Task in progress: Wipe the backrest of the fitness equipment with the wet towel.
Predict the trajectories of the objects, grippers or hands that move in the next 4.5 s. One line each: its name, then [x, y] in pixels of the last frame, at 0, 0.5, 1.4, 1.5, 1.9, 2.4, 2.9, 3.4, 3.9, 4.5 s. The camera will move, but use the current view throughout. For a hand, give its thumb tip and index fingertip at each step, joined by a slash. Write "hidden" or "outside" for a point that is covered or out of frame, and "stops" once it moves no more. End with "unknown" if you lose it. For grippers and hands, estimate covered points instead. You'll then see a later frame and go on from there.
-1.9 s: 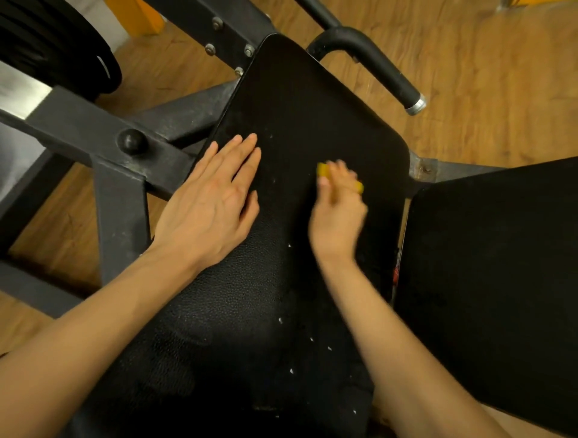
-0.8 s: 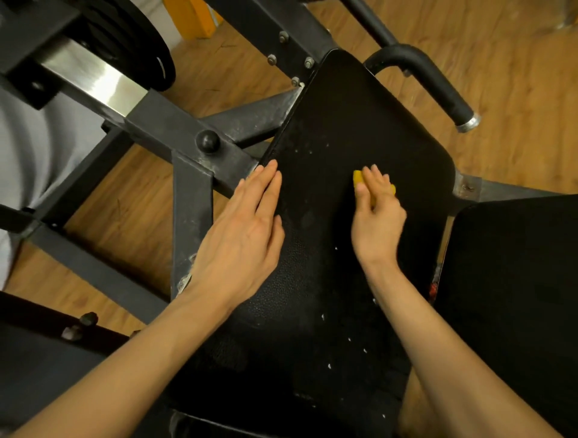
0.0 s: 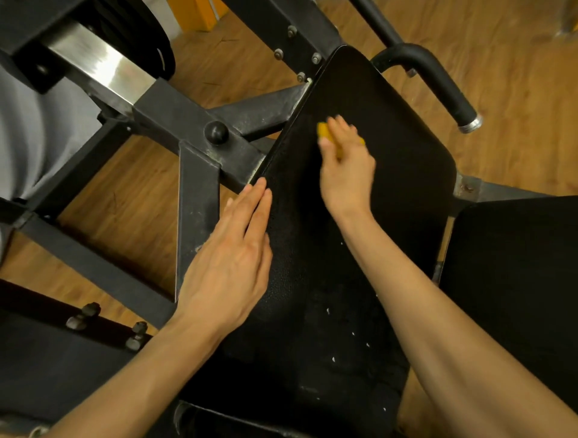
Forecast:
folded yellow towel: [334, 138] [300, 159] [341, 187] [340, 212] [362, 225] [376, 267] [383, 301] [409, 256] [420, 251] [401, 328]
left hand: [267, 235]/[263, 188] [259, 236]/[262, 187] [266, 279]/[267, 231] [268, 277]/[270, 229] [273, 279]/[272, 233] stops
right hand: [326, 138]/[332, 115] [293, 167]/[295, 139] [337, 185]/[344, 160] [332, 221]/[339, 192] [355, 232]/[365, 209] [367, 275]/[378, 249] [372, 316]/[380, 287] [413, 276]/[424, 247] [416, 267]/[437, 236] [394, 344]/[409, 309]

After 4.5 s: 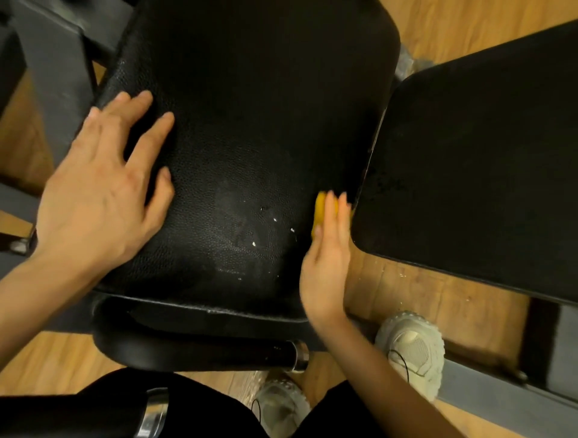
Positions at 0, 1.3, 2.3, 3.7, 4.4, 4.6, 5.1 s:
folded yellow towel: [325, 212] [264, 200] [257, 235] [206, 268] [276, 281] [287, 235] [293, 284]
left hand: [166, 166]/[158, 105] [166, 164]/[159, 105] [165, 173]/[170, 120] [141, 229]/[157, 175] [230, 278]/[250, 220] stops
right hand: [320, 228]/[332, 192] [256, 219]/[250, 189] [251, 248]/[246, 218] [212, 292]/[180, 281] [272, 306]/[256, 282] [278, 251]/[273, 223] [289, 307]/[280, 281]

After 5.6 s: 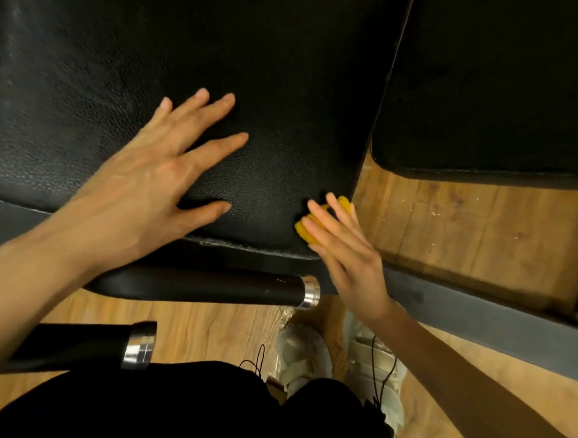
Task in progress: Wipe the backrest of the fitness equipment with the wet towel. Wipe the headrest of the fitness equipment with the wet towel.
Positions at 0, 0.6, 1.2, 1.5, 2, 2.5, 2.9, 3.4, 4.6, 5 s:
folded yellow towel: [322, 220] [351, 172] [345, 193] [327, 213] [340, 185] [340, 194] [343, 206] hidden hidden hidden
left hand: [230, 205]/[245, 128] [229, 201]/[244, 123] [230, 203]/[244, 125] [227, 203]/[241, 124] [231, 204]/[228, 120] [232, 198]/[225, 128] [224, 225]/[242, 171] unknown
right hand: [317, 244]/[309, 217] [346, 184]/[358, 157] [337, 195]/[349, 170] [312, 220]/[316, 189] [326, 186]/[346, 158] [330, 203]/[341, 168] [331, 212]/[333, 164] unknown

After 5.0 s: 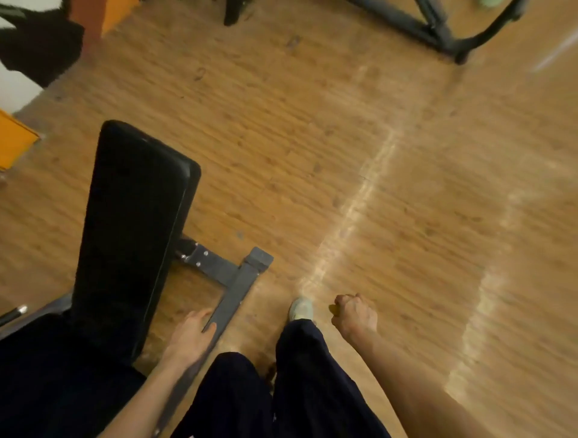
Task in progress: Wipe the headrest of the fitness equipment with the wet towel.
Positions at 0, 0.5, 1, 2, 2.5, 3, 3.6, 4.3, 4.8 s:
folded yellow towel: [334, 309] [351, 215] [399, 179] [434, 9] outside outside outside outside outside
left hand: [214, 322]/[211, 309] [234, 250]/[230, 246] [303, 112]/[302, 112] outside outside outside outside outside outside
right hand: [338, 310]/[337, 304] [353, 216]/[354, 213] [397, 181]/[397, 184] [433, 6]/[434, 14] outside outside outside outside outside

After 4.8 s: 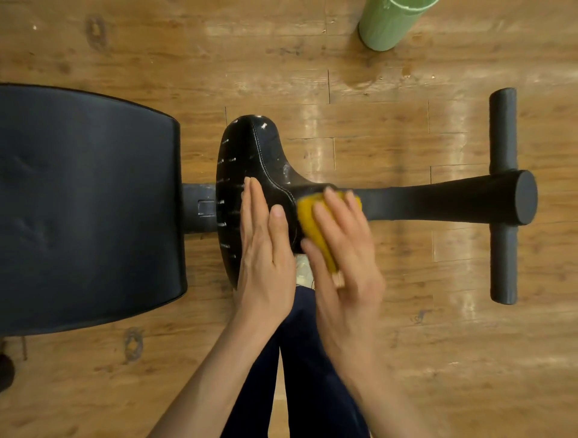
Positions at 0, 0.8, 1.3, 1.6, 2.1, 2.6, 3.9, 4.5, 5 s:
folded yellow towel: [322, 224] [328, 176] [301, 172] [303, 169] [286, 159] [270, 130] [263, 114] [223, 110] [221, 123]
left hand: [273, 206]/[252, 173] [270, 196]/[249, 167] [270, 195]/[247, 166] [266, 193]/[245, 165] [242, 153]/[227, 134] [249, 155]/[231, 132] [238, 139]/[218, 118] [218, 144]/[203, 130] [222, 149]/[207, 137]
right hand: [305, 240]/[318, 205] [311, 172]/[303, 177] [283, 174]/[278, 171] [291, 179]/[282, 170] [281, 167]/[272, 155] [264, 142]/[255, 126] [260, 127]/[253, 104] [220, 116]/[221, 121] [214, 127]/[216, 132]

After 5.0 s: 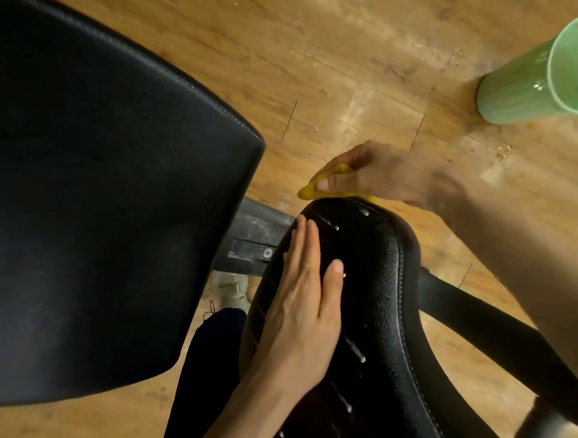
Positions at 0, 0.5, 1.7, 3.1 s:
folded yellow towel: [331, 186] [318, 200] [296, 217] [336, 222]
left hand: [338, 259]/[310, 208] [287, 286]/[271, 244] [272, 309]/[255, 268] [278, 331]/[259, 274]
right hand: [320, 188]/[315, 190] [301, 208]/[295, 198] [287, 245]/[274, 230] [336, 245]/[318, 218]

